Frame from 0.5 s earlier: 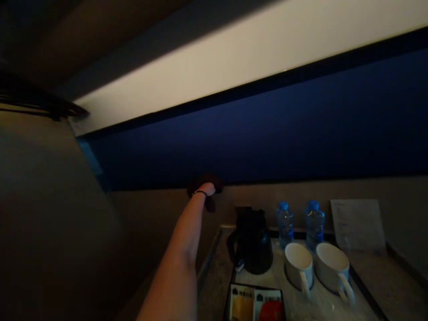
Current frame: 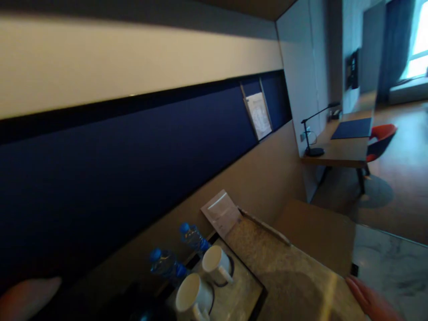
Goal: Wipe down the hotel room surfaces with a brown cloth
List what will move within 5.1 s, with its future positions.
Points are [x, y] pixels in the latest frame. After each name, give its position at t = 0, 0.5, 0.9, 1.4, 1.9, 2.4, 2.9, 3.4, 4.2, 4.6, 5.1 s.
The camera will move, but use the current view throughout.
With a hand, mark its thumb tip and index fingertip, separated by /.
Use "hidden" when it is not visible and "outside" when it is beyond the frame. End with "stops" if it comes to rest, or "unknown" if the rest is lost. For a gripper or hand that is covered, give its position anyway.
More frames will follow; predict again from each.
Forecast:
brown cloth: hidden hidden [419, 165] [352, 130] [345, 145] [346, 136] [335, 145] [320, 143] [317, 147] stops
right hand: [349, 284]/[344, 289] [425, 215]/[402, 226] [427, 168]/[403, 162] [379, 128]/[379, 132] [358, 144]/[350, 142] [351, 133]/[347, 130] [333, 147]/[325, 146] [312, 144]/[307, 145] [311, 145]/[307, 146] [315, 145]/[310, 144] [318, 146]/[313, 143]

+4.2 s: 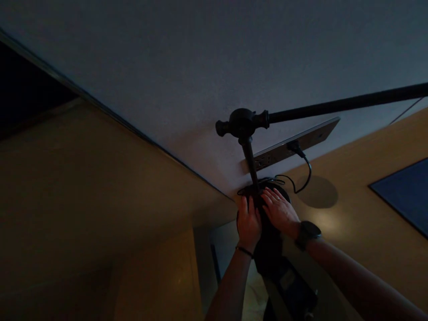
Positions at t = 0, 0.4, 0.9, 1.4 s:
brown cloth: [267, 232] [261, 226] [261, 228] [261, 217]
left hand: [254, 209]/[252, 196] [241, 224]/[245, 211] [251, 208]/[257, 198] [274, 191]/[271, 190]
right hand: [266, 207]/[261, 197] [274, 214]/[274, 198] [280, 221]/[278, 203] [278, 223]/[275, 210]

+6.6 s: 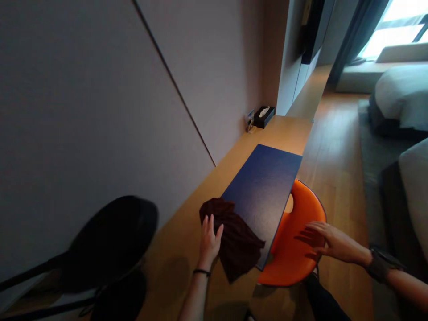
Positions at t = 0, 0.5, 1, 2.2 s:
brown cloth: [232, 236] [273, 162] [274, 197] [334, 241]
orange chair: [296, 236] [300, 214] [304, 229] [364, 240]
left hand: [219, 227]/[212, 216] [279, 157]/[268, 153] [284, 220]/[278, 204] [340, 254]/[328, 239]
right hand: [315, 250]/[305, 230] [308, 233]/[305, 234] [322, 232]/[320, 238] [373, 199]/[361, 196]

